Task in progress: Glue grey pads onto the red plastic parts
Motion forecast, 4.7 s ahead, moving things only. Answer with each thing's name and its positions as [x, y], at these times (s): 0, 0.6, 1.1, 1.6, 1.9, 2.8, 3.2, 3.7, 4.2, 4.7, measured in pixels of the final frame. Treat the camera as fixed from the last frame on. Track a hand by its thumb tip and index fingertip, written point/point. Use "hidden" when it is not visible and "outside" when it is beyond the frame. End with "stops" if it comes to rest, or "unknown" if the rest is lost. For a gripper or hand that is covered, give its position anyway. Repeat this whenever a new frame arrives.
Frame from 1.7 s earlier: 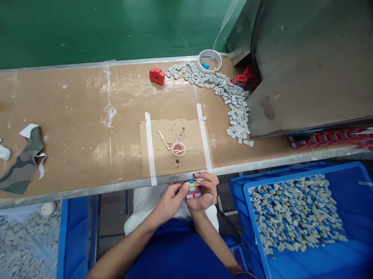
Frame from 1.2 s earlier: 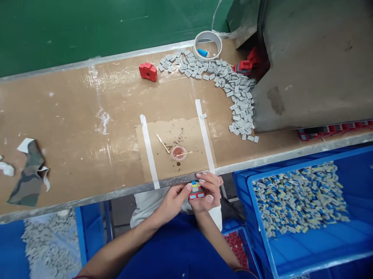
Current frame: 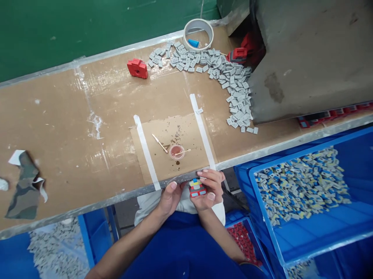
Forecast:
left hand: [177, 180]/[185, 166] [176, 180]/[182, 165] [183, 181]/[191, 174] [193, 182]/[197, 178] [193, 179]/[198, 178] [194, 180]/[201, 183] [195, 180]/[201, 182] [192, 181]/[201, 180] [182, 181]/[197, 179] [182, 182]/[198, 182]

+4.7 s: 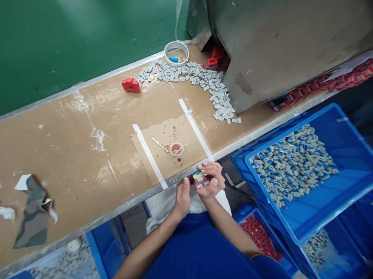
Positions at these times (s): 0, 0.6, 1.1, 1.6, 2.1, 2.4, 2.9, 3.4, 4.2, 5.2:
red plastic toy body with blue windows: [201, 182] [200, 183] [201, 183] [201, 182] [201, 181] [200, 182] [200, 194] [187, 225] [175, 218] [159, 232]
grey, yellow and blue cap piece: [198, 176] [198, 176] [198, 176] [198, 176] [198, 176] [197, 178] [199, 188] [193, 214] [186, 216] [194, 211]
left hand: [186, 177]/[201, 176] [195, 178]/[201, 176] [197, 177]/[201, 176] [198, 178]/[201, 177] [202, 183]/[202, 178] [203, 184]/[202, 178] [203, 194]/[200, 188] [190, 229]/[195, 205] [184, 226]/[182, 208] [153, 252]/[158, 215]
right hand: [215, 179]/[201, 174] [214, 179]/[201, 174] [214, 179]/[201, 174] [214, 179]/[200, 174] [213, 179]/[200, 175] [211, 177]/[199, 176] [211, 186]/[199, 183] [194, 218]/[185, 206] [184, 221]/[180, 213] [198, 220]/[183, 199]

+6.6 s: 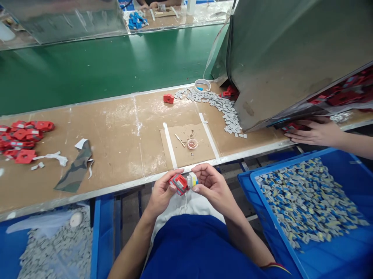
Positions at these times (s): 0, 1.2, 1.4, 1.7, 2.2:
red plastic toy body with blue windows: [180, 184] [184, 193] [182, 194] [179, 193] hidden
grey, yellow and blue cap piece: [192, 181] [185, 180] [182, 179] [178, 174] hidden
left hand: [176, 186]/[183, 172] [180, 200]/[179, 174] [177, 200]/[176, 174] [171, 197]/[168, 167] unknown
right hand: [190, 187]/[191, 173] [181, 202]/[180, 168] [179, 203]/[178, 168] [176, 201]/[183, 162] unknown

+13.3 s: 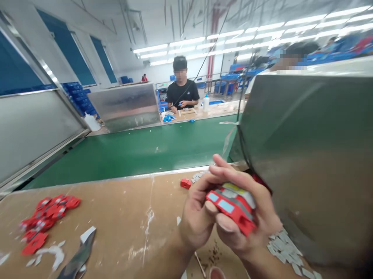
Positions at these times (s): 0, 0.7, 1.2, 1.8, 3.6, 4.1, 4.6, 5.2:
red plastic toy body with blue windows: [231, 209] [216, 202] [211, 208] [209, 200] [219, 222] [217, 222] [209, 217] [200, 189]
grey, yellow and blue cap piece: [238, 191] [226, 192] [220, 194] [218, 187] [228, 207] [228, 209] [221, 201] [201, 172]
left hand: [218, 206]/[230, 178] [200, 198]/[214, 175] unknown
right hand: [218, 216]/[223, 172] [193, 207]/[217, 167] [194, 217]/[215, 174] [199, 202]/[211, 169] [199, 247]/[211, 182] [189, 234]/[209, 184] [191, 241]/[224, 181] [198, 187]/[199, 166]

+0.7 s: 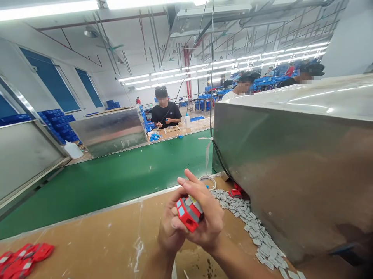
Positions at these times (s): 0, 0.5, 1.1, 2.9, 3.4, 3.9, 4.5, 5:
red plastic toy body with blue windows: [188, 215] [181, 220] [183, 213] [184, 230] [183, 230] [182, 229] [177, 206] [180, 206]
grey, yellow and blue cap piece: [195, 204] [187, 206] [189, 200] [190, 215] [190, 217] [190, 212] [177, 189] [179, 189]
right hand: [168, 222]/[182, 184] [170, 232]/[181, 190] [174, 218]/[181, 185] [170, 257]/[177, 196] [163, 247]/[174, 199] [166, 254]/[184, 194] [175, 204]/[171, 184] [177, 203]/[170, 185]

